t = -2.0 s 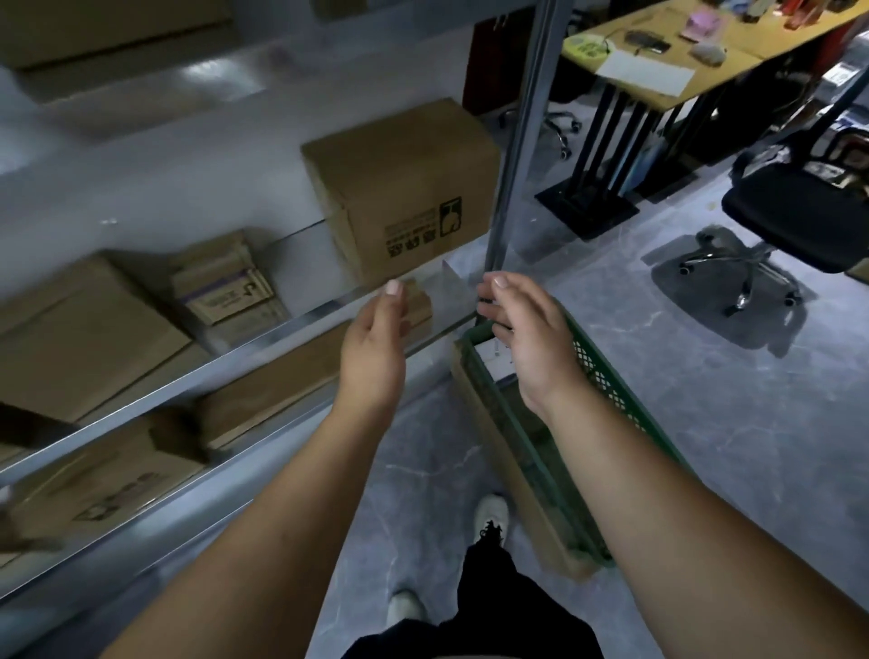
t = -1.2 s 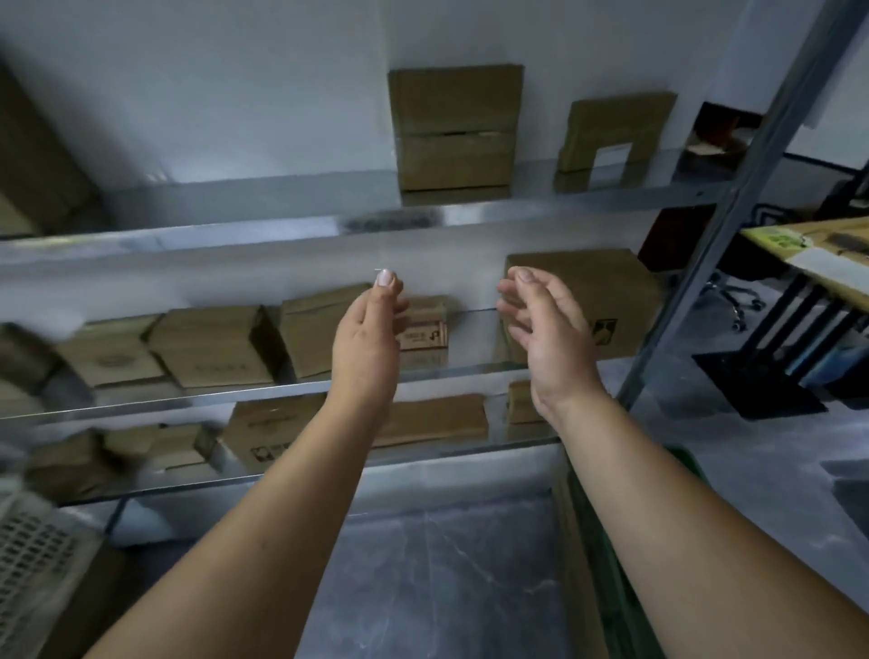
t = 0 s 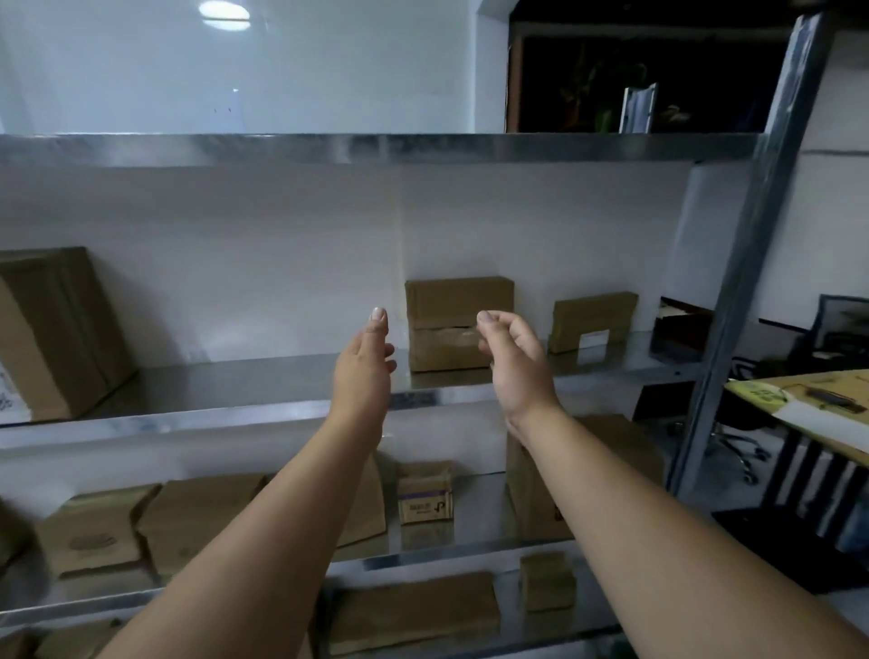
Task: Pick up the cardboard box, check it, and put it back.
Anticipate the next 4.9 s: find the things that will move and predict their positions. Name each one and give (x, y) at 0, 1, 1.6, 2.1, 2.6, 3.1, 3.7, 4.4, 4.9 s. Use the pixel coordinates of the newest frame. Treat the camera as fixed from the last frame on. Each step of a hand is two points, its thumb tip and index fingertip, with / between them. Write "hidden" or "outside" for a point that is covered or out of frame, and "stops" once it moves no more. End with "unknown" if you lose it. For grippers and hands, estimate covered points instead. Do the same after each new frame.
taped cardboard box with green logo: (458, 323) (457, 320) (443, 316) (327, 325) (267, 344) (269, 341) (263, 334) (276, 312) (261, 310)
left hand: (375, 312)/(386, 327) (402, 290)/(405, 302) (399, 282)/(398, 299) (278, 297)/(261, 303) (217, 322)/(201, 328) (216, 333)/(205, 336) (201, 336)/(206, 339) (200, 326)/(201, 327) (230, 332)/(228, 282)
right hand: (483, 316)/(477, 319) (493, 290)/(521, 279) (471, 293)/(486, 287) (360, 296)/(380, 289) (299, 323)/(322, 322) (306, 337)/(323, 330) (289, 330)/(332, 307) (293, 323)/(316, 270) (280, 301)/(287, 238)

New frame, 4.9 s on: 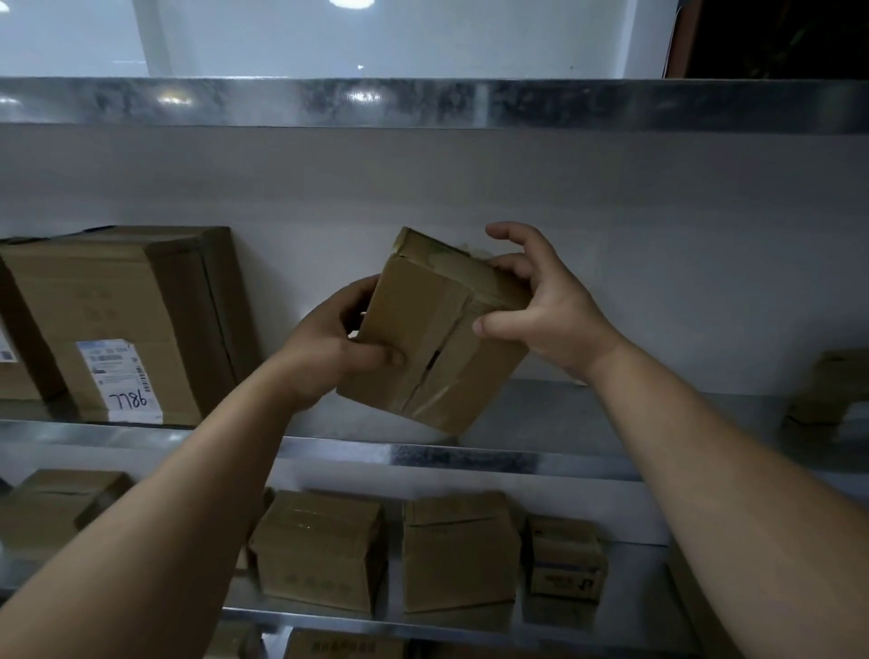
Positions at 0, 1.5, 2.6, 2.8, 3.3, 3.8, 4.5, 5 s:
taped cardboard box with green logo: (437, 330) (440, 363) (445, 336) (448, 345) (427, 330) (440, 341) (439, 332) (435, 350)
left hand: (399, 357)/(396, 286) (331, 283)/(352, 347) (412, 393)/(369, 264) (436, 399)/(427, 288) (383, 397)/(369, 314) (396, 395)/(345, 274) (399, 344)/(370, 296) (377, 296)/(371, 328)
right hand: (475, 324)/(488, 234) (512, 340)/(485, 359) (487, 372)/(487, 292) (477, 374)/(454, 296) (487, 388)/(534, 275) (487, 380)/(495, 307) (488, 352)/(542, 270) (500, 349)/(495, 339)

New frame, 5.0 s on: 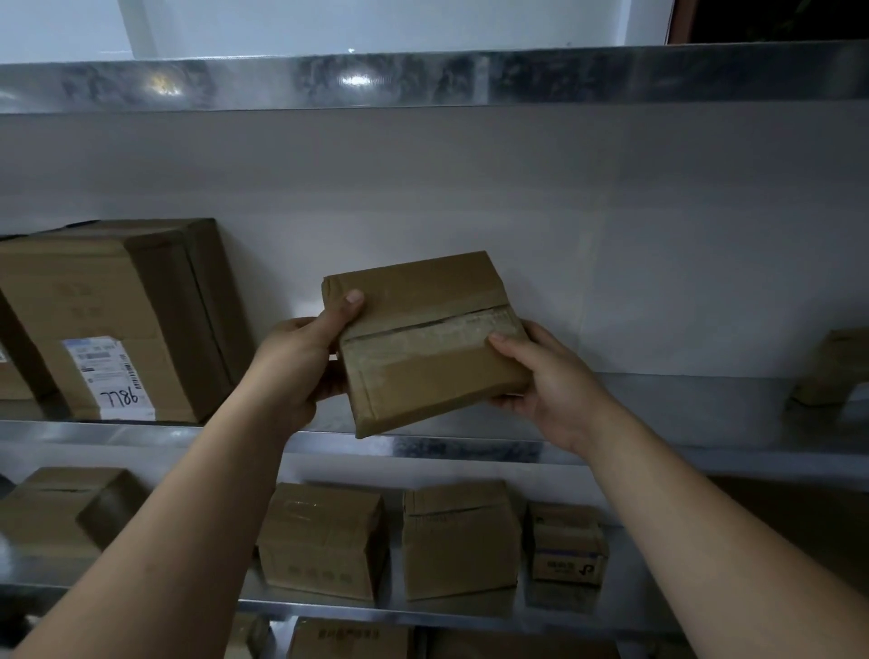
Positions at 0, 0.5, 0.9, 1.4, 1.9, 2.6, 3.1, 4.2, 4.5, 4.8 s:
taped cardboard box with green logo: (426, 340) (412, 323) (438, 329) (429, 351) (437, 324) (444, 327) (435, 341) (442, 341) (441, 335) (439, 333)
left hand: (363, 286)/(360, 319) (425, 406)/(442, 324) (397, 375)/(381, 298) (381, 383)/(370, 306) (390, 329)/(364, 316) (364, 378)/(377, 287) (420, 381)/(417, 285) (411, 398)/(372, 265) (386, 380)/(380, 302) (388, 384)/(374, 304)
right hand: (493, 337)/(488, 327) (467, 318)/(473, 324) (545, 278)/(528, 313) (506, 296)/(482, 315) (470, 377)/(482, 338) (487, 364)/(507, 285) (438, 362)/(444, 281) (491, 359)/(485, 291) (460, 377)/(504, 257) (515, 307)/(535, 276)

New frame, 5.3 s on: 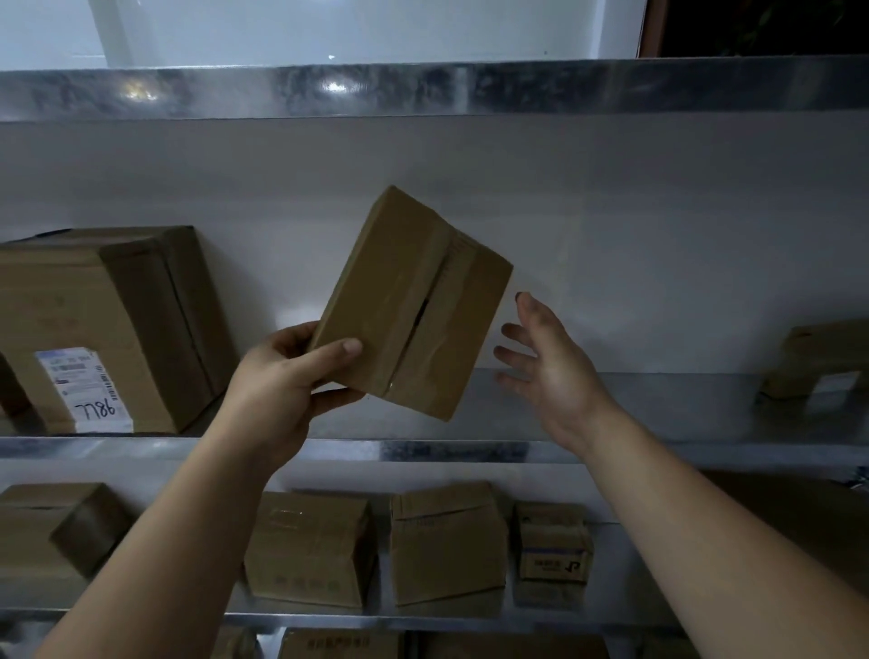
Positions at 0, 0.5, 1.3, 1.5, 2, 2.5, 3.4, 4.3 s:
taped cardboard box with green logo: (411, 304) (417, 320) (405, 324) (404, 327) (389, 338) (354, 329) (356, 349) (376, 349)
left hand: (357, 345)/(345, 331) (362, 339)/(331, 316) (345, 322)/(345, 317) (343, 324)/(350, 324) (316, 332)/(330, 330) (284, 336)/(294, 319) (309, 355)/(309, 338) (354, 288)/(317, 258)
right hand: (522, 297)/(515, 289) (444, 331)/(457, 325) (495, 307)/(487, 329) (487, 313)/(482, 331) (453, 346)/(476, 309) (391, 337)/(429, 301) (380, 358)/(411, 317) (454, 305)/(473, 282)

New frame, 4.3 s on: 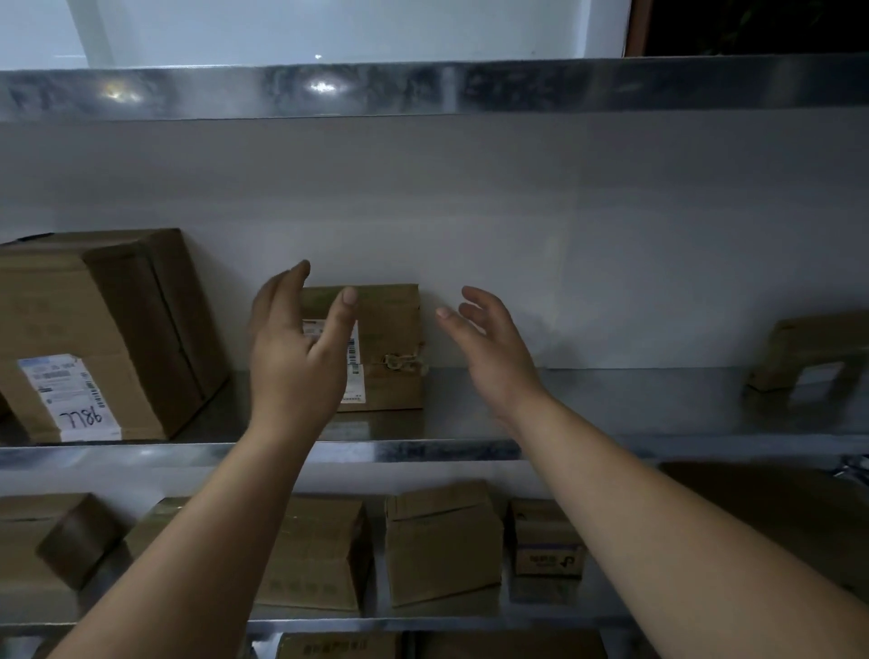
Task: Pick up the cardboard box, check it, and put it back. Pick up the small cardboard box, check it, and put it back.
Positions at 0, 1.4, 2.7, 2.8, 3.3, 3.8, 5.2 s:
small flat cardboard box with white label: (812, 352) (812, 352) (758, 351) (732, 352) (630, 370) (600, 367) (641, 330)
left hand: (342, 289)/(304, 260) (779, 340)/(703, 303) (762, 323)/(736, 308) (729, 322)/(698, 305) (609, 359)/(589, 325) (572, 363)/(564, 348) (693, 391)/(636, 289)
right hand: (443, 304)/(462, 282) (861, 335)/(865, 323) outside (862, 318)/(844, 307) (739, 357)/(739, 338) (694, 383)/(684, 372) (703, 343)/(722, 290)

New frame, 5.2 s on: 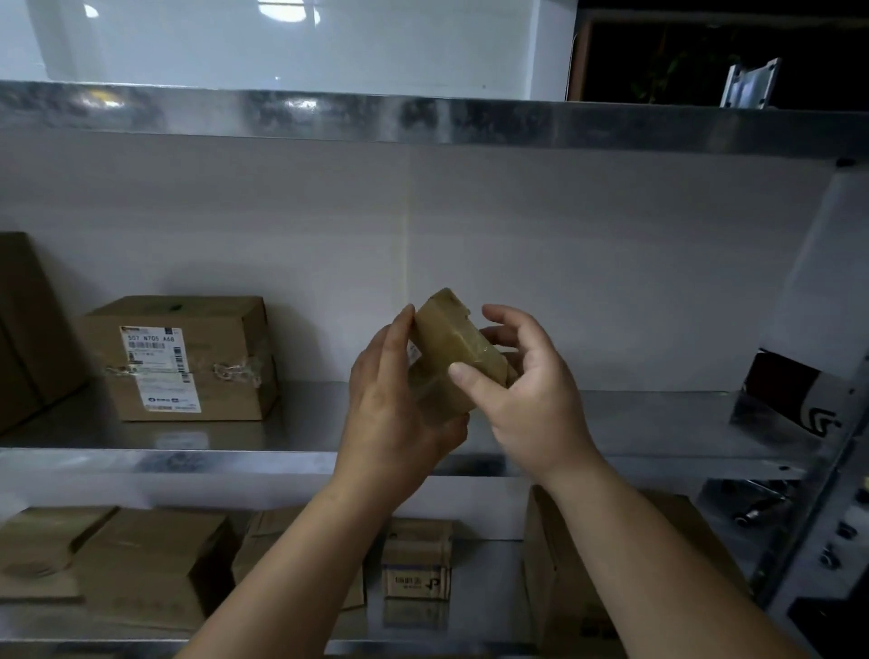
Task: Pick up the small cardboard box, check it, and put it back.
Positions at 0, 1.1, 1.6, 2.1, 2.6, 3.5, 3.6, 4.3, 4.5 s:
small flat cardboard box with white label: (455, 351) (442, 336) (466, 348) (440, 378) (441, 346) (436, 371) (436, 372) (430, 383) (432, 386)
left hand: (467, 410)/(406, 309) (393, 369)/(385, 348) (375, 367)/(361, 357) (403, 385)/(411, 393) (392, 406)/(395, 370) (378, 403)/(383, 378) (365, 382)/(363, 364) (357, 388)/(335, 352) (360, 387)/(339, 346)
right hand: (454, 363)/(482, 313) (494, 356)/(501, 353) (482, 373)/(488, 350) (468, 407)/(467, 371) (484, 361)/(510, 324) (483, 392)/(487, 348) (482, 395)/(491, 344) (488, 407)/(504, 344) (492, 411)/(507, 349)

